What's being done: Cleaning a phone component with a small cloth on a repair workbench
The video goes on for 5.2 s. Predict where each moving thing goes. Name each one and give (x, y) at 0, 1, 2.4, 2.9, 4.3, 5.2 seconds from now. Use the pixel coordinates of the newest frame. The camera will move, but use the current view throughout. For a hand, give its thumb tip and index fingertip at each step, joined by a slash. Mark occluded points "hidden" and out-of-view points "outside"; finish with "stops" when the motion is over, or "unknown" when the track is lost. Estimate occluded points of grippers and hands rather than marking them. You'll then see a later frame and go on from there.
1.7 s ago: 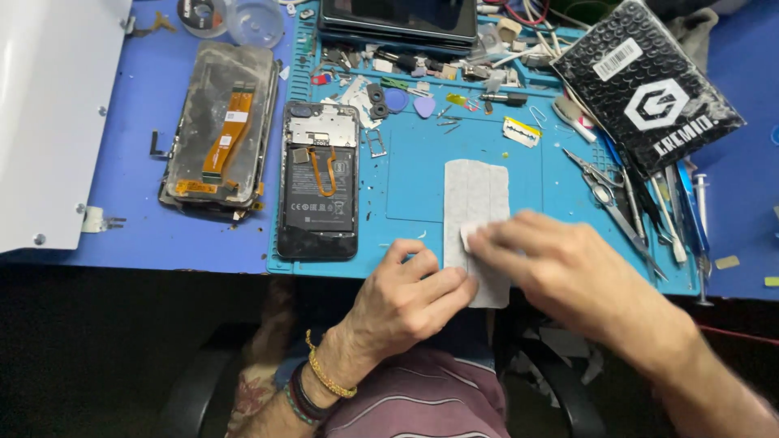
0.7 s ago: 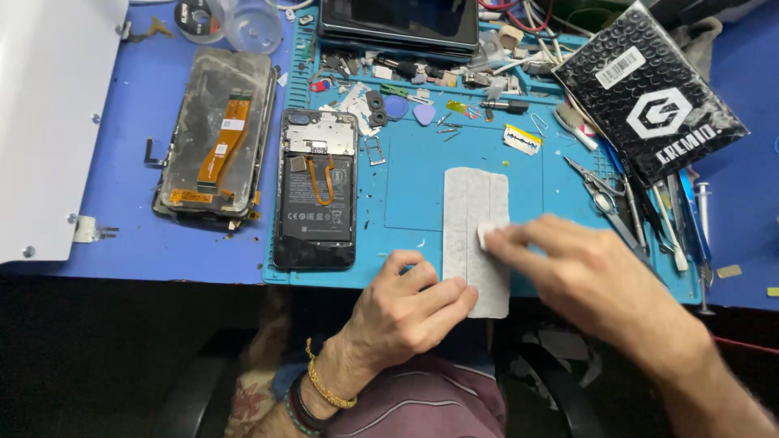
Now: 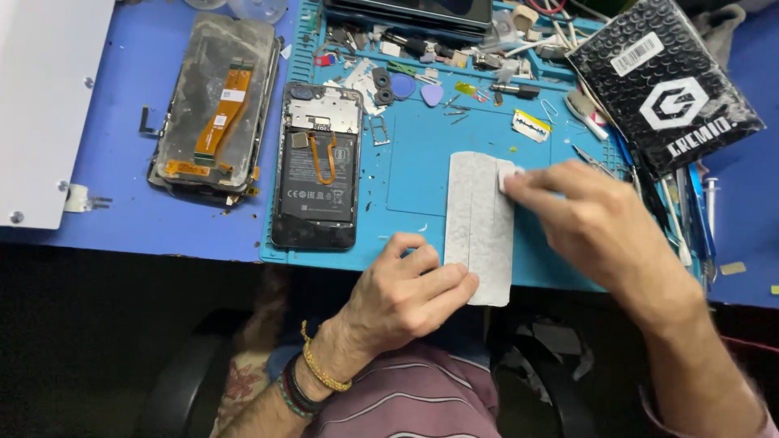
white phone-shaped panel: (480, 229) (477, 225) (473, 227) (481, 233) (475, 232) (458, 255)
small white pick-shaped wiper: (506, 178) (501, 210) (450, 218) (450, 175) (576, 210) (574, 211)
left hand: (472, 273)/(470, 280) (468, 271)/(468, 277) (462, 274)/(450, 293) (469, 281)/(473, 282) (481, 220)/(517, 216) (410, 190)/(435, 206)
right hand: (539, 198)/(508, 185) (553, 239)/(500, 213) (487, 249)/(451, 221) (477, 209)/(448, 179) (590, 218)/(586, 207) (592, 211)/(586, 208)

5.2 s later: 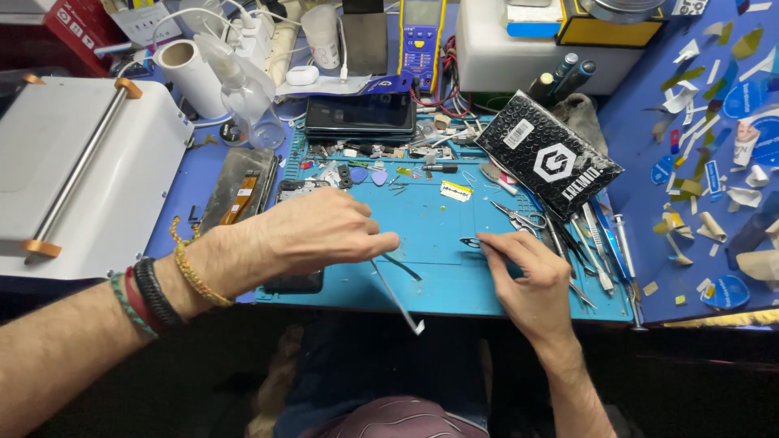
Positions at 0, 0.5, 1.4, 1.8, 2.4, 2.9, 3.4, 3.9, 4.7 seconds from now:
white phone-shaped panel: (389, 282) (401, 230) (386, 240) (391, 244) (394, 251) stops
small white pick-shaped wiper: (471, 242) (469, 237) (467, 238) (468, 239) (468, 239) (448, 254) (413, 262) (404, 268) (400, 267)
left hand: (350, 237)/(365, 245) (397, 260)/(385, 212) (374, 321)/(370, 268) (401, 303)/(392, 269) (389, 296)/(390, 299) (406, 297)/(411, 290) (399, 294)/(411, 293) (396, 294)/(408, 295) (395, 291)/(405, 296)
right hand: (486, 241)/(476, 238) (483, 237)/(478, 233) (482, 234)/(477, 232) (482, 236)/(477, 233) (483, 235)/(476, 232) (463, 250)/(457, 249) (433, 263)/(423, 262) (415, 289)/(409, 277) (412, 286)/(411, 278)

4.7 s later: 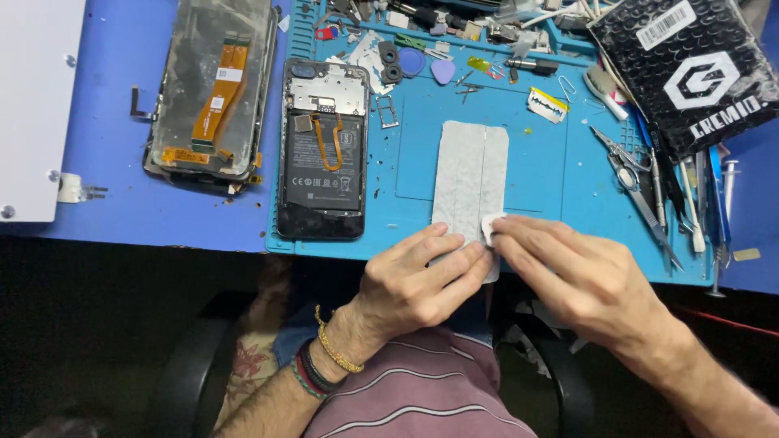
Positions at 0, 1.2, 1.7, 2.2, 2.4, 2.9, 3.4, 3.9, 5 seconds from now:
small white pick-shaped wiper: (492, 226) (489, 194) (483, 136) (476, 190) (480, 164) (486, 157) (486, 202) (498, 140) (474, 202)
right hand: (513, 258)/(505, 242) (518, 220)/(497, 207) (520, 138)/(495, 149) (511, 211)/(487, 204) (511, 181)/(489, 174) (516, 171)/(499, 173) (521, 234)/(494, 217) (525, 156)/(509, 153) (515, 228)/(487, 216)

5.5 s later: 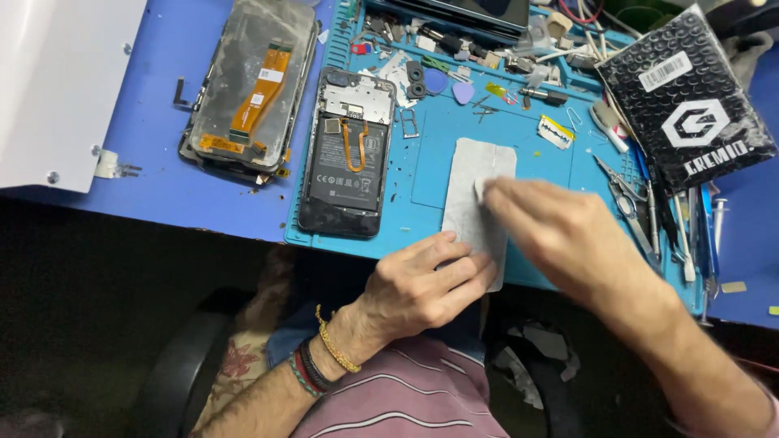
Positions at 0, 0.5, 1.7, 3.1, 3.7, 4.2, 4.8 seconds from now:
small white pick-shaped wiper: (482, 191) (476, 182) (468, 225) (467, 161) (461, 170) (453, 214) (461, 207)
left hand: (484, 268)/(491, 269) (487, 271)/(493, 272) (489, 274)/(493, 274) (486, 266)/(497, 268) (489, 271)/(500, 268) (497, 275)/(485, 286) (495, 271)/(489, 281)
right hand: (512, 217)/(492, 197) (506, 206)/(486, 190) (496, 252)/(480, 240) (500, 180)/(475, 170) (492, 196)/(469, 181) (478, 251)/(466, 229) (489, 235)/(471, 218)

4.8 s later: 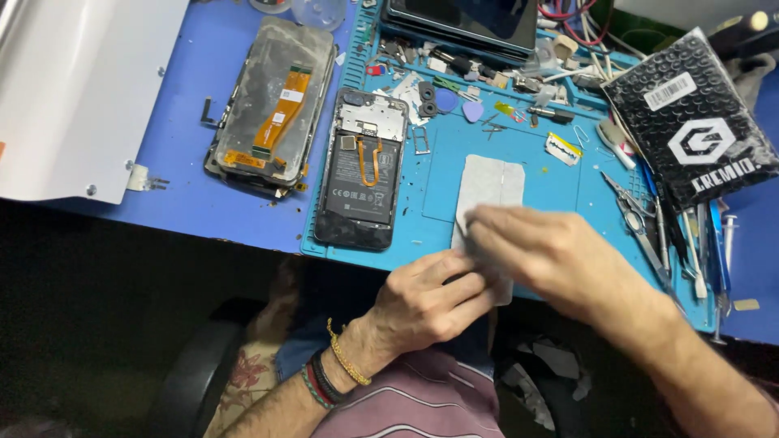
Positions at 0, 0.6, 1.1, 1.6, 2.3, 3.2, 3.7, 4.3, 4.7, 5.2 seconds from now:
white phone-shaped panel: (487, 229) (494, 234) (496, 233) (501, 239) (497, 236) (488, 229) stops
small white pick-shaped wiper: (465, 221) (470, 212) (467, 170) (468, 238) (480, 242) (468, 234) (471, 175) (466, 186) (457, 236) (475, 192)
left hand: (498, 284)/(492, 294) (507, 292)/(509, 292) (505, 293)/(509, 287) (511, 294)/(506, 298) (508, 296)/(511, 294) (500, 291)/(496, 292) (488, 288)/(505, 281) (474, 305)/(493, 297) (492, 318)/(487, 309) (487, 317)/(493, 302)
right hand: (492, 249)/(475, 232) (485, 245)/(471, 223) (488, 202)/(466, 179) (485, 270)/(475, 253) (502, 280)/(487, 260) (491, 276)/(482, 258) (504, 196)/(486, 192) (497, 217)/(476, 202) (481, 279)/(465, 255) (505, 212)/(483, 199)

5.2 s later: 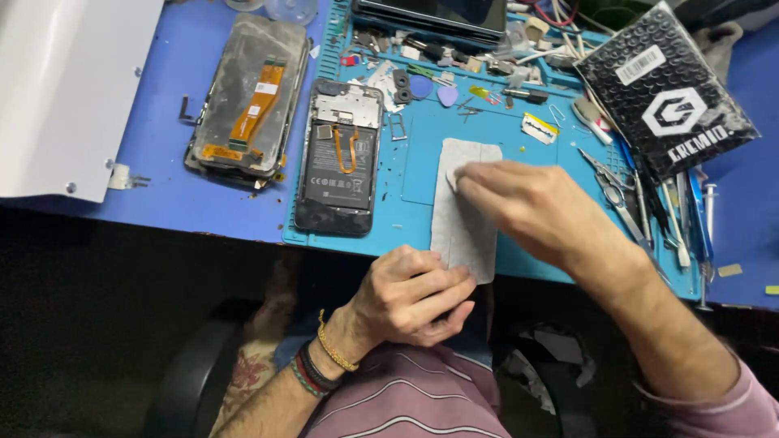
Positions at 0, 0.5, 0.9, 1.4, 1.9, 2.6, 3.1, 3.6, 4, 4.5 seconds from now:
white phone-shaped panel: (466, 211) (471, 214) (472, 214) (477, 212) (475, 212) (479, 215) (479, 216) (480, 218) (481, 221) (477, 211)
small white pick-shaped wiper: (454, 178) (451, 243) (456, 240) (592, 179) (498, 223) (477, 212) (467, 197) (474, 233) (477, 254) (493, 172)
left hand: (469, 298)/(474, 284) (472, 301)/(477, 288) (471, 298)/(479, 285) (471, 297)/(482, 285) (471, 294)/(481, 284) (474, 298)/(483, 288) (475, 298)/(488, 285) (479, 300)/(491, 285) (479, 298)/(490, 287) (473, 292)/(483, 282)
right hand: (484, 196)/(461, 184) (475, 273)/(474, 271) (480, 263)/(470, 258) (602, 211)/(586, 196) (524, 248)/(507, 234) (489, 236)/(486, 225) (488, 219)/(476, 215) (488, 260)/(482, 258) (489, 278)/(492, 278) (515, 188)/(508, 189)

